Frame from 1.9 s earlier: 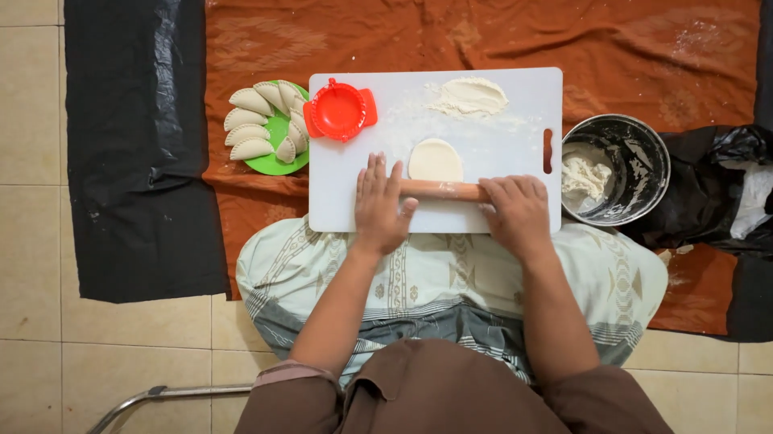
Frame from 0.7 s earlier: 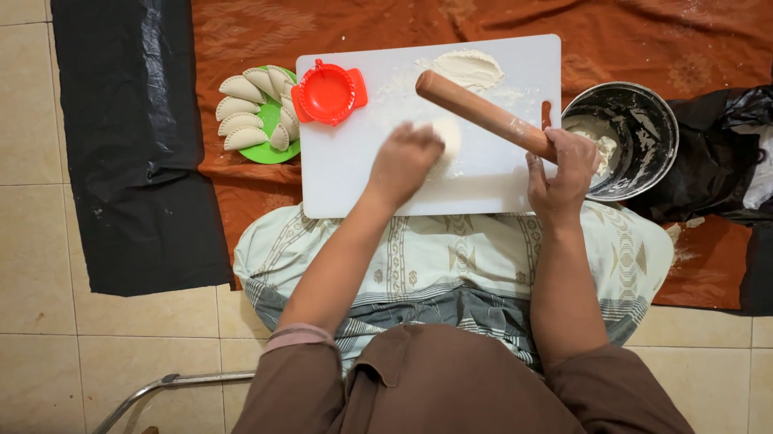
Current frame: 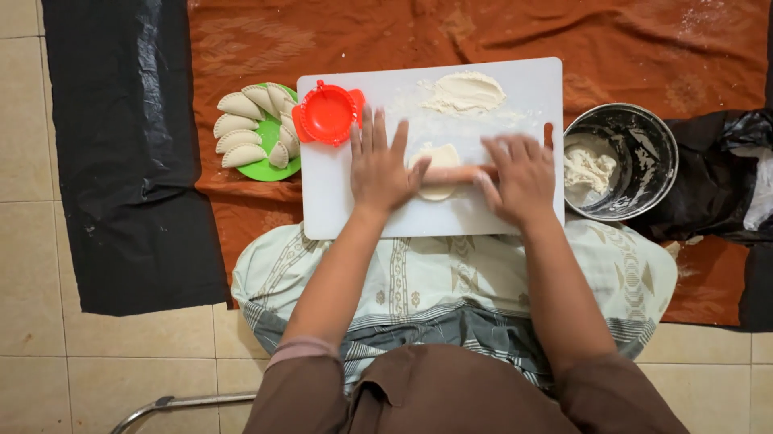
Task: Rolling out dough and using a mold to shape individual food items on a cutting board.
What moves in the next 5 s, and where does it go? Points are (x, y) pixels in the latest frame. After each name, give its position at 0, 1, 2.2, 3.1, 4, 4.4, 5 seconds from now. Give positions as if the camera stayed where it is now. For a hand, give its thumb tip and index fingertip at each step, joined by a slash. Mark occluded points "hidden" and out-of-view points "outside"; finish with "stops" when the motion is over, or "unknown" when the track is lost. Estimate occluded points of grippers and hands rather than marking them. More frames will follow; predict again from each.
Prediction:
wooden rolling pin: (452, 175) (450, 150) (525, 124) (448, 177) (446, 162) (443, 199) (480, 158)
left hand: (429, 153)/(405, 119) (432, 108)/(411, 72) (438, 171)/(436, 165) (431, 153)/(404, 117) (423, 122)/(402, 86) (425, 209)/(405, 165) (436, 198)/(412, 161)
right hand: (476, 172)/(481, 138) (481, 124)/(497, 99) (542, 176)/(563, 154) (474, 163)/(476, 131) (477, 125)/(491, 99) (473, 211)/(479, 179) (515, 186)/(525, 166)

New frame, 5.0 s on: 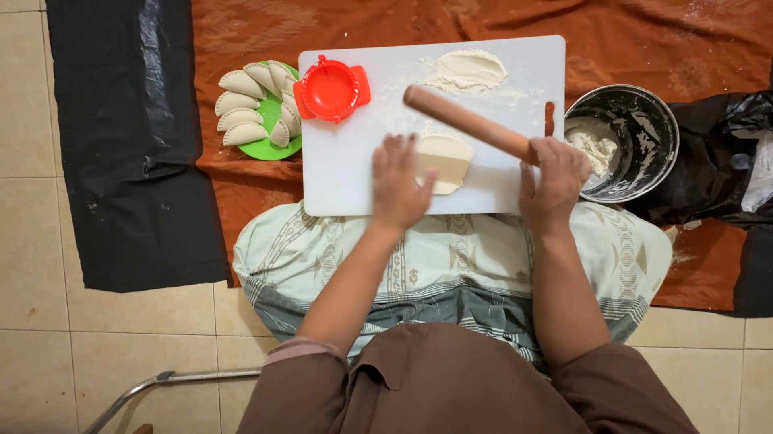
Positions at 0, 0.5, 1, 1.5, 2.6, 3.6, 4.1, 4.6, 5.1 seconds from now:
wooden rolling pin: (483, 130) (516, 108) (521, 104) (483, 139) (452, 152) (501, 127) (516, 121) (507, 123) (450, 166)
flat dough disc: (442, 164) (444, 160) (439, 148) (440, 154) (440, 154) (438, 153) (436, 148) (439, 155) (439, 155)
left hand: (438, 172)/(414, 135) (433, 142)/(425, 128) (430, 145)/(428, 129) (433, 195)/(425, 170) (433, 140)/(410, 104) (451, 202)/(448, 166) (440, 166)/(439, 158) (395, 152)/(384, 127) (432, 144)/(407, 107)
right hand: (518, 159)/(528, 137) (543, 148)/(559, 130) (546, 147)/(564, 129) (523, 163)/(530, 147) (480, 135)/(495, 102) (531, 159)/(546, 138) (544, 153)/(563, 135) (541, 152)/(556, 139) (471, 163)/(475, 126)

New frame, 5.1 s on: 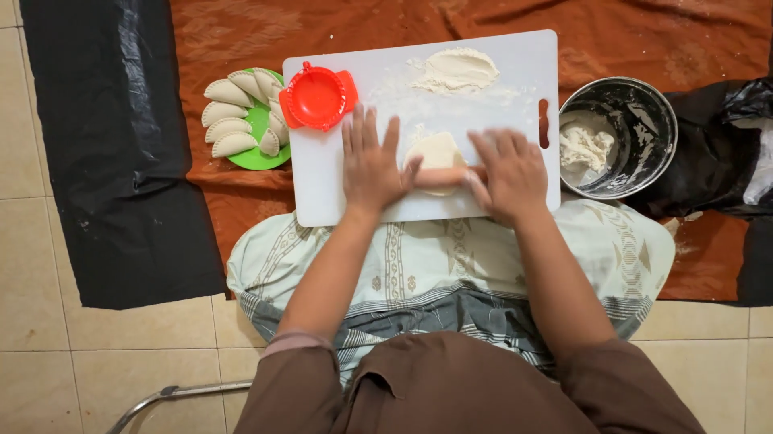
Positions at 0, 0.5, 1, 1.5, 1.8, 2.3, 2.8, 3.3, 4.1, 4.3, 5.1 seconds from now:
wooden rolling pin: (443, 177) (440, 183) (433, 146) (431, 136) (433, 168) (473, 144) (498, 124) (514, 113) (454, 168) (452, 136) (441, 138)
flat dough disc: (435, 163) (435, 163) (435, 163) (435, 163) (435, 163) (435, 163) (439, 160) (417, 128) (436, 163) stops
left hand: (424, 156)/(396, 118) (421, 181)/(397, 139) (398, 101)/(377, 66) (399, 82)/(375, 55) (407, 160)/(390, 114) (394, 183)/(378, 159) (437, 153)/(410, 146) (420, 136)/(413, 133) (430, 156)/(406, 117) (417, 89)/(392, 58) (412, 99)/(387, 66)
right hand: (465, 172)/(468, 134) (471, 173)/(474, 137) (468, 92)/(483, 57) (469, 71)/(485, 41) (461, 157)/(468, 122) (516, 174)/(520, 152) (537, 160)/(552, 136) (547, 155)/(568, 131) (474, 166)/(483, 124) (483, 94)/(493, 56) (467, 89)/(483, 54)

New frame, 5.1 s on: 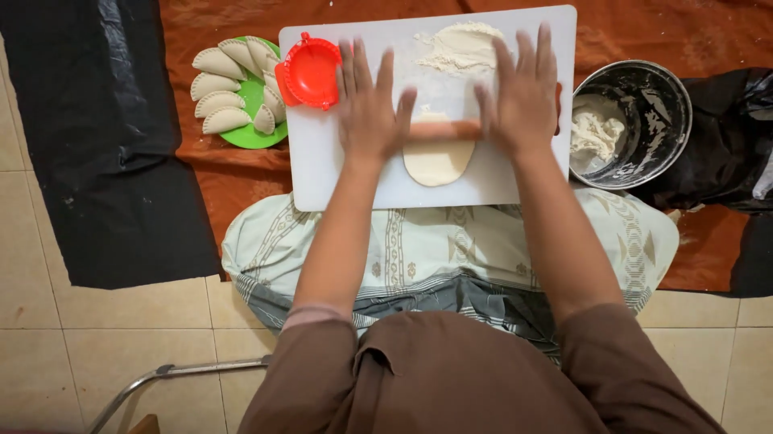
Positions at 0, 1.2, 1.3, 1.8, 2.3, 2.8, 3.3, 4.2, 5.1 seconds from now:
wooden rolling pin: (444, 130) (443, 193) (464, 166) (522, 126) (542, 121) (450, 179) (448, 148) (449, 183) (544, 106)
flat dough disc: (437, 151) (437, 151) (437, 151) (437, 151) (447, 134) (437, 152) stops
left hand: (415, 87)/(389, 49) (430, 216)/(420, 187) (444, 220)/(441, 200) (447, 184)/(459, 172) (438, 134)/(445, 123) (423, 180)/(396, 140) (418, 128)/(393, 85) (424, 196)/(398, 152) (443, 129)/(434, 120)
right hand: (476, 78)/(495, 40) (494, 202)/(489, 178) (520, 176)/(516, 162) (560, 160)/(589, 144) (566, 165)/(607, 147) (489, 191)/(482, 162) (476, 125)/(494, 81) (476, 194)/(489, 157) (566, 154)/(592, 135)

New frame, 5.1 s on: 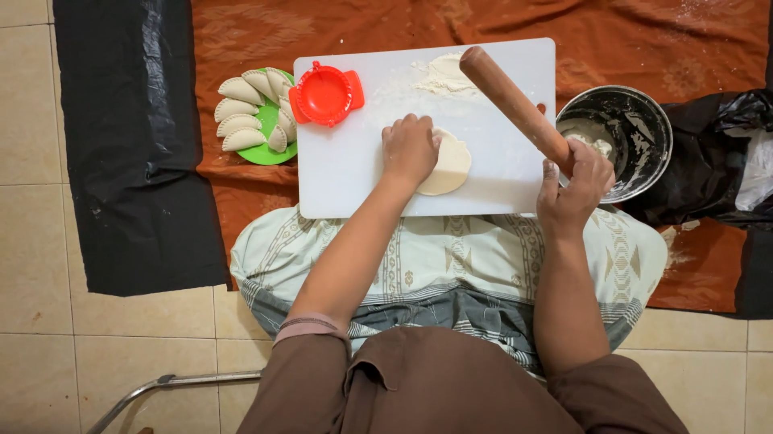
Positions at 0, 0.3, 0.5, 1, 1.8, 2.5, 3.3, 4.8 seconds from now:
wooden rolling pin: (523, 113) (520, 116) (509, 121) (444, 189) (438, 197) (506, 136) (466, 161) (493, 123)
flat dough disc: (437, 162) (427, 157) (400, 131) (428, 164) (428, 164) (433, 167) (413, 161) (415, 155)
left hand: (437, 138)/(429, 131) (417, 143)/(416, 138) (411, 147)/(404, 140) (428, 191)/(407, 157) (419, 210)/(405, 169) (433, 161)/(408, 137) (420, 204)/(404, 179) (430, 158)/(409, 120)
right hand: (545, 156)/(567, 138) (542, 158)/(563, 140) (532, 162)/(553, 143) (475, 202)/(470, 178) (469, 216)/(465, 182) (532, 167)/(551, 151) (510, 181)/(516, 165) (524, 159)/(541, 139)

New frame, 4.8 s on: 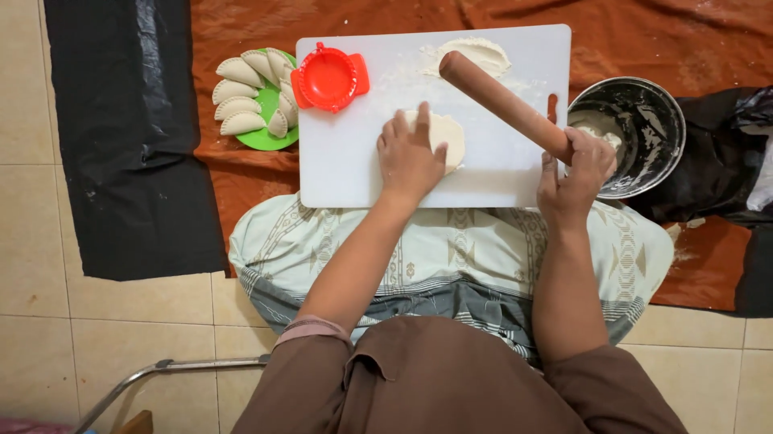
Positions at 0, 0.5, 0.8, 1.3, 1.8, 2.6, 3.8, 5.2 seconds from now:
wooden rolling pin: (512, 111) (507, 116) (504, 114) (451, 167) (449, 138) (439, 161) (457, 51) (447, 63)
flat dough disc: (430, 142) (437, 146) (396, 126) (422, 149) stops
left hand: (445, 146)/(424, 106) (431, 128)/(424, 132) (409, 139)/(405, 138) (425, 163)/(405, 127) (421, 97)/(400, 64) (412, 155)/(386, 118) (410, 165)/(393, 135) (419, 141)/(402, 134)
right hand: (543, 149)/(562, 129) (540, 148)/(560, 129) (539, 148)/(558, 128) (487, 180)/(482, 156) (481, 105)/(493, 76) (476, 159)/(485, 119) (499, 86)/(505, 50) (491, 93)/(494, 61)

